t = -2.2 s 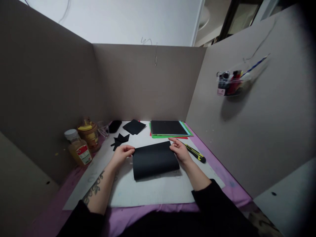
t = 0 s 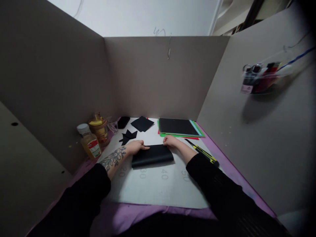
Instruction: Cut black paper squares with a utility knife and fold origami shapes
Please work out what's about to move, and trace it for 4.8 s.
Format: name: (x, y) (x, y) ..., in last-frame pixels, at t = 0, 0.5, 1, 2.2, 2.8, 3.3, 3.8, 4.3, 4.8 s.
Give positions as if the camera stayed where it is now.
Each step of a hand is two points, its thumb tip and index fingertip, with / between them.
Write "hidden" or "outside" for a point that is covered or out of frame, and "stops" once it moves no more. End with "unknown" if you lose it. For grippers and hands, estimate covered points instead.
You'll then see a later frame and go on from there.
black paper sheet: (153, 155) (149, 156) (154, 158) (149, 154) (146, 152) stops
right hand: (166, 145)/(164, 144) (149, 156)/(150, 155) (149, 188)/(147, 170) (172, 182)/(169, 162) (146, 179)/(149, 161) (154, 172)/(155, 160) (165, 165)/(167, 155) (150, 175)/(148, 160) (139, 184)/(138, 167)

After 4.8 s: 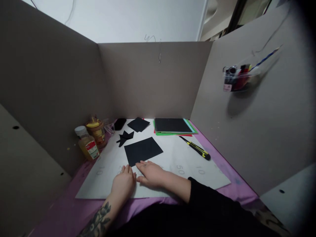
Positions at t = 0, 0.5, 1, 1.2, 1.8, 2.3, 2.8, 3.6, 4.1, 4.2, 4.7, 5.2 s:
left hand: (133, 173)/(132, 168) (134, 173)/(132, 171) (165, 165)/(165, 154) (162, 166)/(160, 154) (136, 179)/(136, 172) (129, 180)/(133, 170) (133, 175)/(134, 173) (147, 177)/(145, 163) (137, 179)/(133, 169) (137, 179)/(133, 168) (148, 165)/(143, 155) (145, 152)/(139, 144)
right hand: (137, 180)/(136, 164) (158, 165)/(158, 153) (164, 161)/(162, 153) (165, 160)/(162, 153) (165, 160)/(162, 153) (136, 175)/(129, 168) (163, 160)/(159, 154) (167, 159)/(163, 152) (134, 160)/(132, 152) (126, 161)/(123, 152) (153, 146)/(152, 139) (154, 144)/(152, 139)

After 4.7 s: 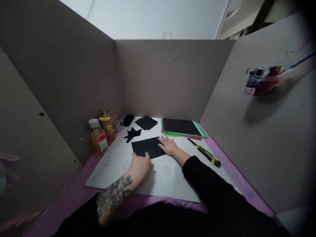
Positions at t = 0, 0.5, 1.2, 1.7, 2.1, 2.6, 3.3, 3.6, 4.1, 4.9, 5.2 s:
black paper sheet: (150, 148) (152, 148) (150, 148) (152, 149) (152, 150) (151, 151) (154, 138) (154, 139) (155, 140) (153, 141) (152, 143)
left hand: (155, 163)/(150, 153) (152, 150)/(146, 141) (145, 151)/(140, 143) (145, 151)/(140, 142) (143, 151)/(140, 140) (134, 139)/(131, 137) (137, 139)/(138, 137) (138, 139)/(138, 138) (139, 140)/(139, 138) (138, 146)/(143, 143) (137, 140)/(138, 138)
right hand: (159, 144)/(159, 138) (160, 143)/(159, 138) (156, 145)/(159, 143) (167, 137)/(168, 140) (162, 144)/(165, 145) (163, 144)/(165, 145) (169, 137)/(167, 137) (171, 135)/(170, 134) (173, 133)/(173, 133) (177, 134)/(174, 135) (198, 133)/(194, 133)

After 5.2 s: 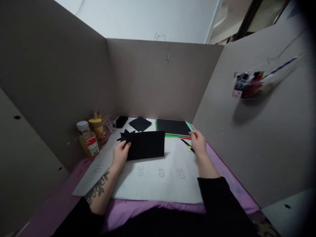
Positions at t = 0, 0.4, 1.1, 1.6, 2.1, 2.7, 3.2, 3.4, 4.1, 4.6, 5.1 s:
black paper sheet: (146, 145) (145, 151) (142, 148) stops
yellow and black utility knife: (192, 148) (198, 150) (180, 152) (180, 152) (178, 153) (175, 151) (175, 150) (175, 151) (177, 151) (177, 153) (174, 149)
left hand: (130, 143)/(131, 140) (147, 163)/(149, 151) (145, 158)/(144, 149) unknown
right hand: (191, 134)/(187, 135) (192, 152)/(192, 148) (178, 153)/(174, 148) (178, 153)/(173, 148) (177, 154)/(171, 150) (172, 152)/(165, 148) (173, 152)/(166, 149) (172, 152)/(165, 149) (175, 153)/(168, 150) (175, 154)/(168, 151) (174, 150)/(167, 147)

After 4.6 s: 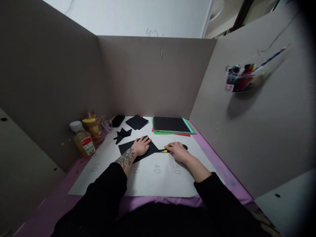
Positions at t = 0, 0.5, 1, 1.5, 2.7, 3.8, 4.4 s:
yellow and black utility knife: (169, 149) (167, 146) (166, 145) (166, 146) (161, 148) (154, 155) (151, 154)
right hand: (171, 151)/(164, 148) (170, 147)/(163, 144) (169, 147)/(162, 144) (169, 147)/(161, 145) (164, 151)/(156, 148) (157, 158)/(148, 155) (156, 156)/(147, 152)

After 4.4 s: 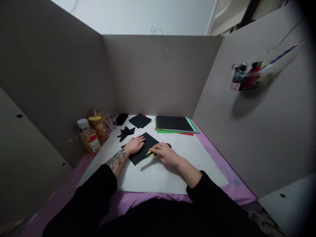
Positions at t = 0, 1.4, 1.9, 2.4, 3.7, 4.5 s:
black paper sheet: (141, 148) (150, 135) (152, 142) (149, 144) (141, 148) (147, 141)
black paper half sheet: hidden hidden hidden (157, 142) (171, 137) (171, 137)
yellow and black utility knife: (155, 151) (195, 145) stops
left hand: (144, 143)/(146, 140) (137, 136)/(135, 137) (143, 144)/(143, 147) unknown
right hand: (159, 153)/(150, 149) (160, 140)/(159, 140) (163, 138)/(162, 134) (159, 142)/(157, 136) (152, 162)/(144, 162) (158, 144)/(161, 148)

